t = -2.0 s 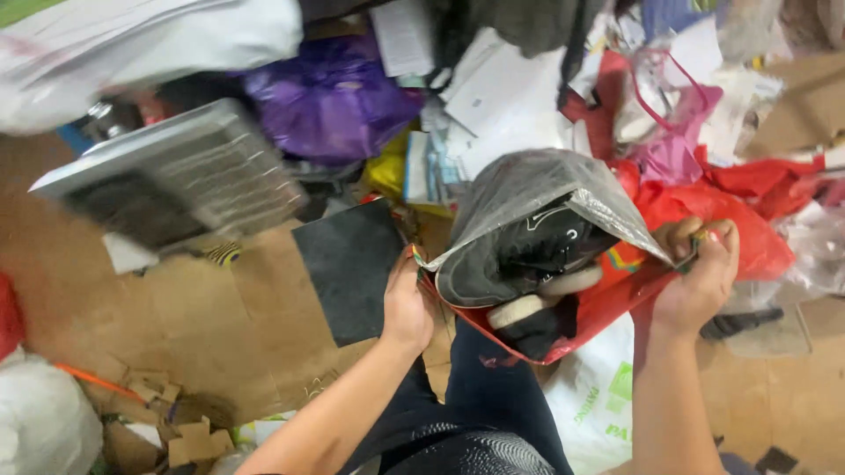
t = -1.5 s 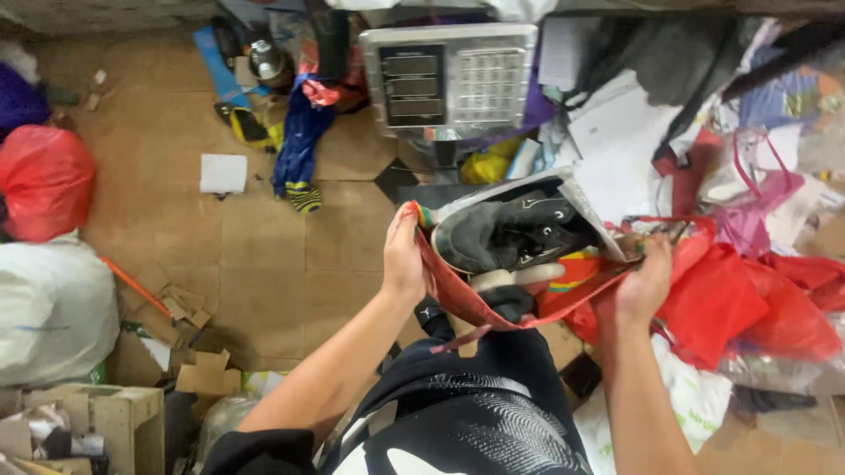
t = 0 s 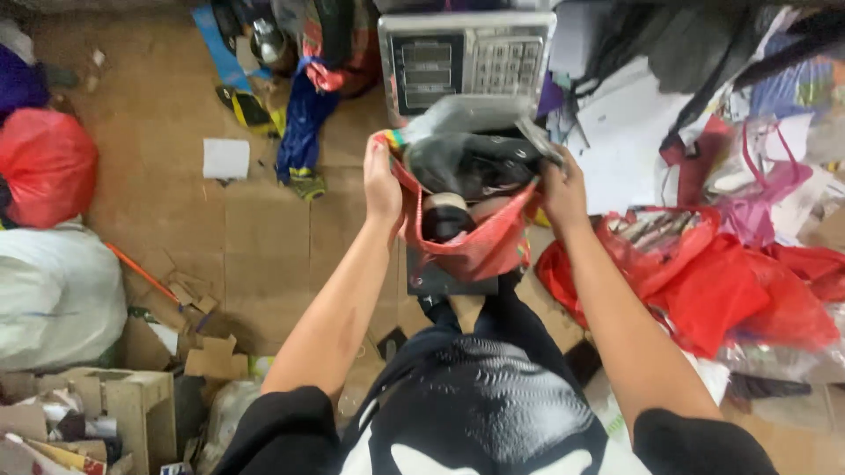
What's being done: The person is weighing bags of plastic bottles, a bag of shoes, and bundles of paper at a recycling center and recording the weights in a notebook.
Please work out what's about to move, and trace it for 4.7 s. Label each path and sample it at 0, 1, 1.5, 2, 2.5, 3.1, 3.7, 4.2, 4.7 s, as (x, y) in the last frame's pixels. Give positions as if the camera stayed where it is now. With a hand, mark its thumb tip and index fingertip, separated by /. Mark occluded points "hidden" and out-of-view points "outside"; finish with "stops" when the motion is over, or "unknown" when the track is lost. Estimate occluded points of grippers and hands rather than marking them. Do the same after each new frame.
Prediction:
red woven bag of shoes: (469, 201) (471, 189) (462, 188) (462, 198) (465, 196) (468, 202) (431, 220) (533, 181) (533, 181)
left hand: (377, 138)/(387, 126) (408, 158)/(399, 133) (407, 159)/(398, 134) (410, 162)/(401, 137) (392, 195)/(392, 178) (388, 226)/(389, 220) (453, 287)/(452, 291) (618, 222)/(612, 214) (744, 146)/(742, 132)
right hand: (542, 157)/(538, 141) (485, 144)/(503, 84) (464, 141)/(490, 76) (478, 129)/(512, 59) (481, 144)/(514, 81) (482, 175)/(514, 131) (585, 131)/(581, 114) (842, 13)/(822, 13) outside/(838, 8)

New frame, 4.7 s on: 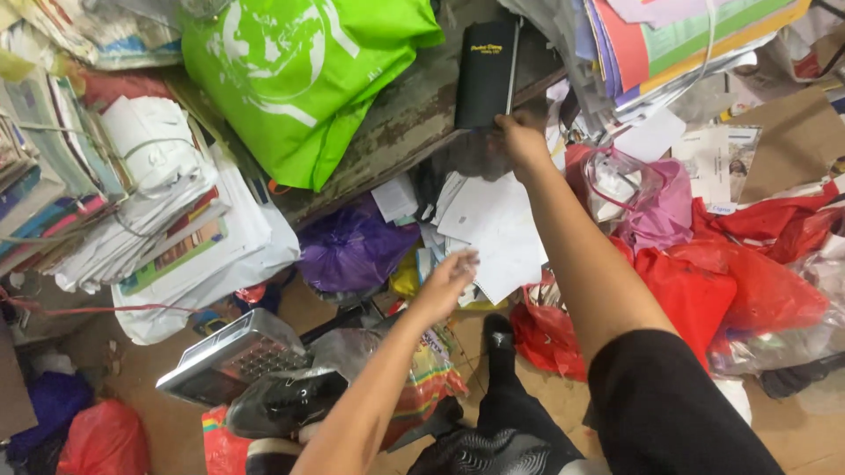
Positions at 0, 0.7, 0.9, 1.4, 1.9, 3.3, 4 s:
black pocket notebook: (487, 75) (431, 277) (389, 321) (271, 460) outside outside outside
left hand: (473, 275)/(475, 256) (452, 273)/(395, 229) (400, 317)/(351, 271) outside/(209, 418) outside outside outside
right hand: (499, 119)/(499, 124) (448, 331)/(449, 305) (415, 377)/(407, 338) outside/(299, 461) outside outside outside

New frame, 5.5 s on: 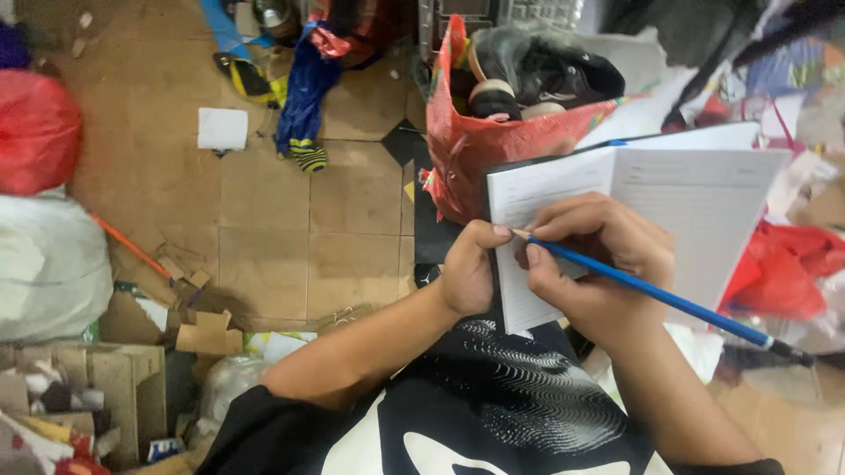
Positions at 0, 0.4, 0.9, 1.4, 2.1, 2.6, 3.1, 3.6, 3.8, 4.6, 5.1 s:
black pocket notebook: (614, 227) (646, 233) (703, 246) (698, 262) (656, 247) (637, 243) (639, 241) (639, 242) (634, 244) stops
blue pencil: (660, 296) (666, 337) (736, 359) (709, 345) (689, 346) (653, 331) (656, 330) (645, 335) (641, 333) (645, 340) (635, 331)
left hand: (496, 232)/(528, 245) (511, 205)/(568, 192) (561, 214)/(620, 192) (567, 224)/(630, 159) (521, 208)/(587, 190) (512, 203)/(577, 187) (513, 201)/(577, 188) (514, 202)/(576, 177) stops
right hand: (533, 244)/(549, 234) (557, 257)/(572, 242) (613, 256)/(647, 260) (587, 274)/(604, 257) (567, 247)/(587, 247) (550, 243)/(565, 242) stops

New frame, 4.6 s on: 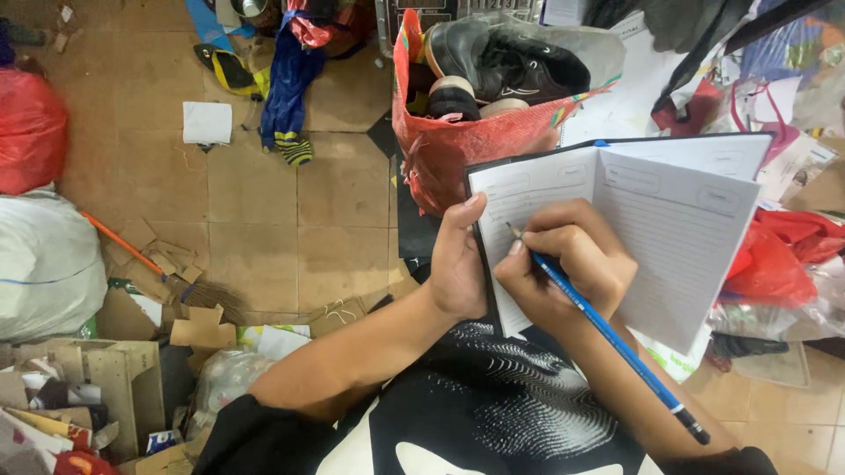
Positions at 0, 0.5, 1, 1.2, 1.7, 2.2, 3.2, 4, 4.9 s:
black pocket notebook: (599, 232) (601, 230) (598, 233) (592, 231) (602, 230) (605, 229) (594, 227) (587, 227) (583, 220)
blue pencil: (609, 334) (600, 325) (597, 327) (593, 321) (643, 323) (612, 329) (597, 322) (595, 324) (665, 298)
left hand: (479, 196)/(543, 170) (481, 195)/(542, 169) (478, 197)/(535, 174) (474, 198)/(533, 179) (481, 199)/(544, 169) (489, 203)/(553, 171) (488, 202)/(546, 163) (482, 202)/(536, 144) (483, 194)/(540, 144)
right hand: (516, 236)/(534, 244) (517, 234)/(535, 240) (517, 234)/(534, 239) (516, 232)/(532, 237) (543, 242)/(566, 244) (533, 234)/(557, 247) (524, 234)/(543, 243) (522, 236)/(539, 243) (554, 236)/(574, 241)

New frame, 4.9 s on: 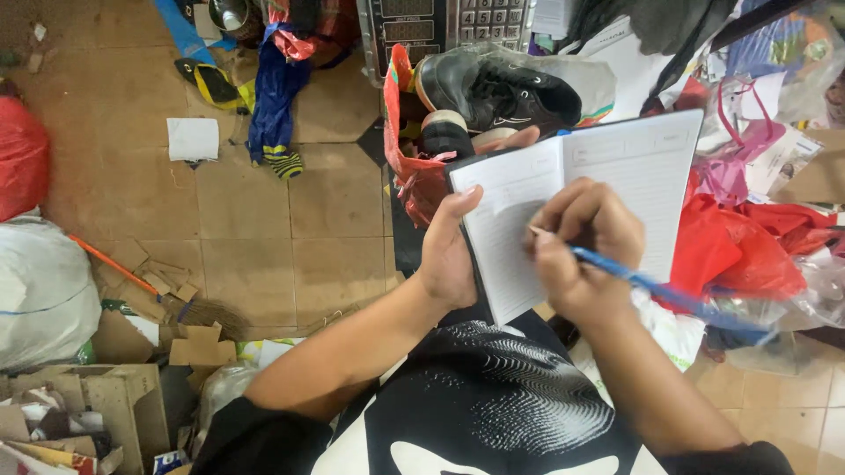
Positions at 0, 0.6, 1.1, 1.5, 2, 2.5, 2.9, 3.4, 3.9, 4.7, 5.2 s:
red woven bag of shoes: (478, 119) (478, 119) (478, 119) (478, 119) (478, 119) (478, 119) (478, 119) (478, 119) (478, 119) (459, 181) (467, 208)
black pocket notebook: (570, 214) (522, 234) (512, 234) (538, 225) (616, 183) outside outside outside stops
blue pencil: (654, 288) (546, 213) (522, 212) (521, 207) hidden hidden hidden hidden hidden hidden hidden
left hand: (473, 192)/(526, 142) (449, 195)/(502, 153) (425, 182)/(487, 148) (474, 202)/(526, 214) (584, 158)/(597, 134) (799, 105)/(800, 37) (781, 61)/(799, 10) (755, 209)/(765, 185) (635, 189)/(653, 155) (400, 171)/(401, 168) (407, 168)/(403, 186)
right hand: (544, 232)/(564, 236) (546, 273)/(565, 210) (527, 269)/(533, 211) (531, 263)/(537, 240) (650, 249)/(697, 177) (829, 81)/outside outside (814, 23)/outside (583, 253)/(579, 227) (587, 148)/(585, 153) (589, 151)/(586, 178)

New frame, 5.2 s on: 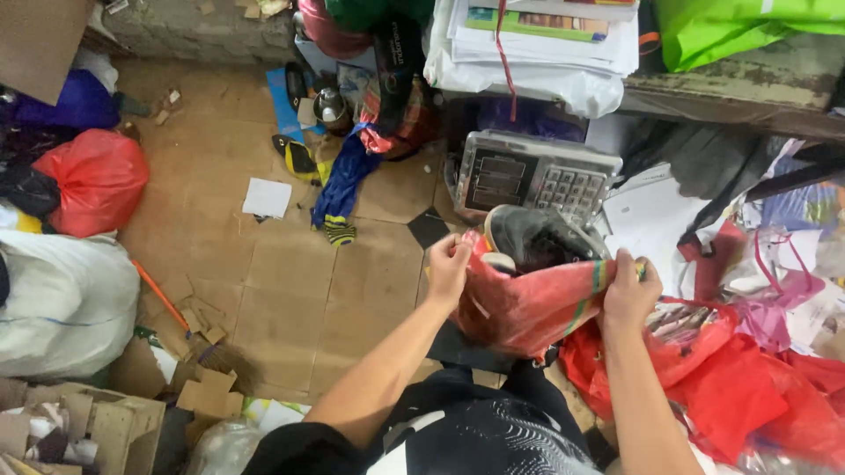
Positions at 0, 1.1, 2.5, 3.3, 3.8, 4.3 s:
red woven bag of shoes: (531, 284) (538, 298) (527, 259) (519, 256) (504, 273) (515, 294)
left hand: (470, 247)/(464, 261) (461, 264)/(453, 282) (475, 225)/(468, 215) (477, 229)/(468, 241) (455, 244)/(444, 265) (430, 268)/(429, 302)
right hand: (628, 256)/(624, 278) (633, 269)/(633, 285) (589, 229)/(591, 218) (577, 232)/(578, 227) (554, 248)/(557, 250) (594, 265)/(585, 275)

